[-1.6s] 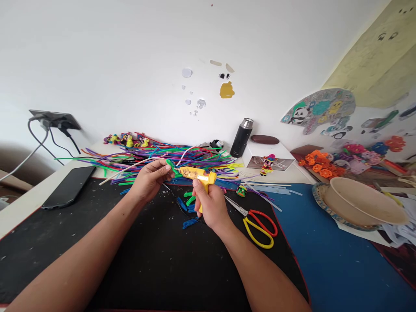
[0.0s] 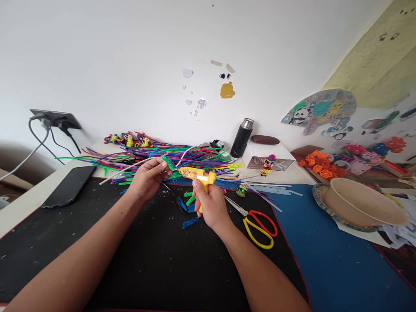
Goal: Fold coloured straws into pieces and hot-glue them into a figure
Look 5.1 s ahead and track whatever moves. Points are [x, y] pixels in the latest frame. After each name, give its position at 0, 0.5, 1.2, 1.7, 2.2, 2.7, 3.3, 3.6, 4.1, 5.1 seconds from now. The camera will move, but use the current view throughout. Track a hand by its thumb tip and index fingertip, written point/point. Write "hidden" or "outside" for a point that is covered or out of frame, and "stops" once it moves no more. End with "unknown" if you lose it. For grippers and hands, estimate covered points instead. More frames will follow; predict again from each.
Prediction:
yellow hot glue gun: [200, 177] [184, 191] [150, 227] [147, 243] stops
green and blue folded straw figure: [168, 163] [160, 158] [158, 157] [159, 158] [167, 163] [170, 165] [184, 177] stops
green folded straw piece: [188, 194] [188, 194] [188, 194] [187, 194] [186, 194] [184, 192] [197, 185] [199, 183] [198, 184] [193, 186]
left hand: [168, 164]/[165, 166] [159, 158]/[155, 161] [158, 157]/[155, 160] [159, 158]/[157, 162] [167, 162]/[166, 166] [170, 164]/[169, 167] [184, 177]/[182, 179] [189, 180]/[185, 181] [186, 180]/[184, 179] [184, 177]/[182, 180]
right hand: [193, 178]/[194, 197] [176, 197]/[183, 207] [145, 242]/[159, 227] [174, 205]/[174, 206] [191, 193]/[189, 192] [190, 192]/[189, 193] [195, 181]/[198, 184] [198, 179]/[201, 181] [195, 179]/[200, 183] [195, 179]/[196, 185]

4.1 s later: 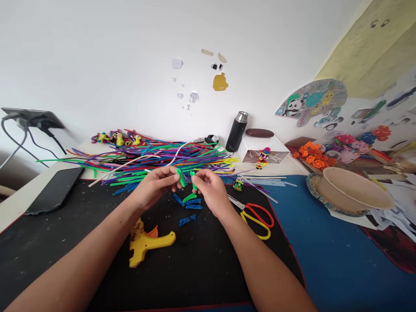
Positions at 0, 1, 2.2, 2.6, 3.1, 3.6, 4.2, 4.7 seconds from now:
left hand: [181, 177]/[179, 177] [179, 174]/[177, 177] [184, 178]/[179, 179] [187, 181]/[182, 181] [187, 184]/[184, 183] [189, 185]/[184, 185] [188, 184]/[185, 186] [185, 179]/[185, 180]

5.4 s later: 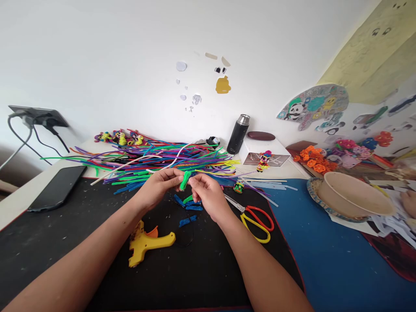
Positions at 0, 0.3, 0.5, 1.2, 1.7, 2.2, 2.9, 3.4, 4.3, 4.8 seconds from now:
green and blue folded straw figure: [185, 180] [184, 179] [184, 179] [178, 173] [184, 183] [184, 185] [187, 183] [189, 181] stops
green folded straw piece: [186, 181] [185, 180] [186, 180] [179, 174] hidden hidden hidden hidden hidden hidden
left hand: [186, 178]/[185, 179] [186, 178]/[185, 180] [185, 178]/[184, 179] [179, 172]/[178, 173] [186, 180]/[185, 181] [183, 175]/[187, 180] [187, 182]/[186, 180] [188, 181]/[188, 180] [185, 175]/[187, 179] [187, 176]/[186, 178]
right hand: [189, 177]/[192, 185] [185, 181]/[188, 188] [183, 182]/[186, 189] [180, 190]/[183, 195] [190, 175]/[191, 182] [190, 176]/[194, 182] [192, 174]/[194, 180] [191, 175]/[192, 182] [192, 175]/[194, 184] [192, 174]/[195, 185]

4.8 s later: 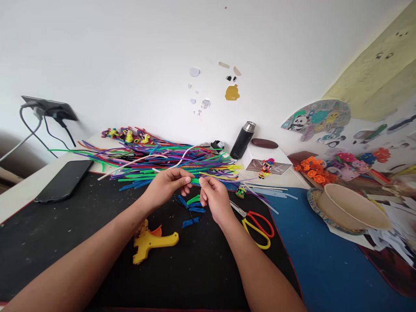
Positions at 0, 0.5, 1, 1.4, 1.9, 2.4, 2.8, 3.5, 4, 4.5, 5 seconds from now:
left hand: [195, 178]/[193, 180] [195, 177]/[190, 181] [190, 170]/[186, 176] [193, 175]/[189, 180] [192, 176]/[188, 180] [193, 176]/[190, 180] [193, 176]/[190, 180] [192, 175]/[193, 179] [193, 182]/[191, 184] [191, 179]/[194, 173] [190, 178]/[189, 175]
right hand: [200, 176]/[201, 187] [198, 178]/[199, 188] [199, 178]/[198, 176] [198, 180]/[197, 180] [198, 181]/[197, 185] [199, 179]/[198, 181] [200, 177]/[199, 181] [201, 177]/[199, 180] [198, 180]/[193, 181] [200, 176]/[197, 181] [191, 182]/[189, 186]

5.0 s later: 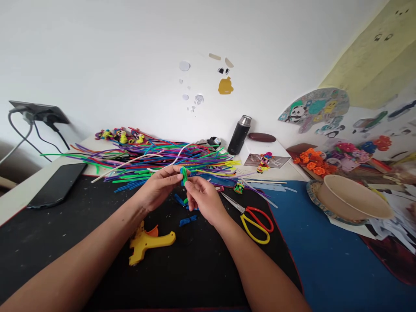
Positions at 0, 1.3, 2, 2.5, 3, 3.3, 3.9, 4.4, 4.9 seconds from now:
green and blue folded straw figure: [184, 175] [213, 161] [200, 169] [220, 160] [195, 173] [191, 175] [184, 178] [188, 176] [189, 174]
left hand: [184, 176]/[184, 173] [133, 145]/[128, 144] [180, 170]/[180, 167] [137, 148]/[138, 144] [175, 167]/[175, 158] [181, 169]/[184, 169] [182, 173]/[182, 173] [177, 176]/[173, 168] [178, 172]/[178, 165]
right hand: [185, 180]/[184, 184] [216, 161]/[208, 170] [201, 170]/[195, 179] [223, 159]/[216, 167] [197, 172]/[192, 181] [189, 178]/[187, 186] [182, 184]/[185, 192] [185, 180]/[187, 190] [186, 180]/[189, 189]

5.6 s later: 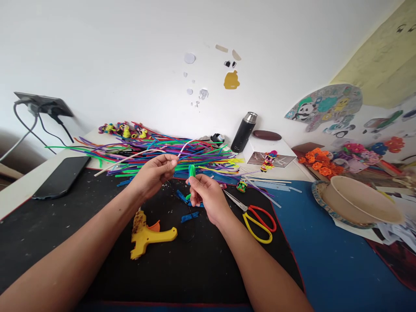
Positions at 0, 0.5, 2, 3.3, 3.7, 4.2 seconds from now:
green and blue folded straw figure: [192, 171] [193, 170] [190, 173] [186, 178] stops
left hand: [179, 161]/[178, 161] [182, 171]/[181, 162] [182, 165]/[188, 172] [190, 169]/[184, 177] [191, 171]/[184, 176] [187, 169]/[182, 177]
right hand: [189, 175]/[190, 186] [190, 174]/[190, 185] [187, 177]/[189, 187] [182, 183]/[183, 190] [181, 186]/[187, 197] [182, 186]/[185, 198]

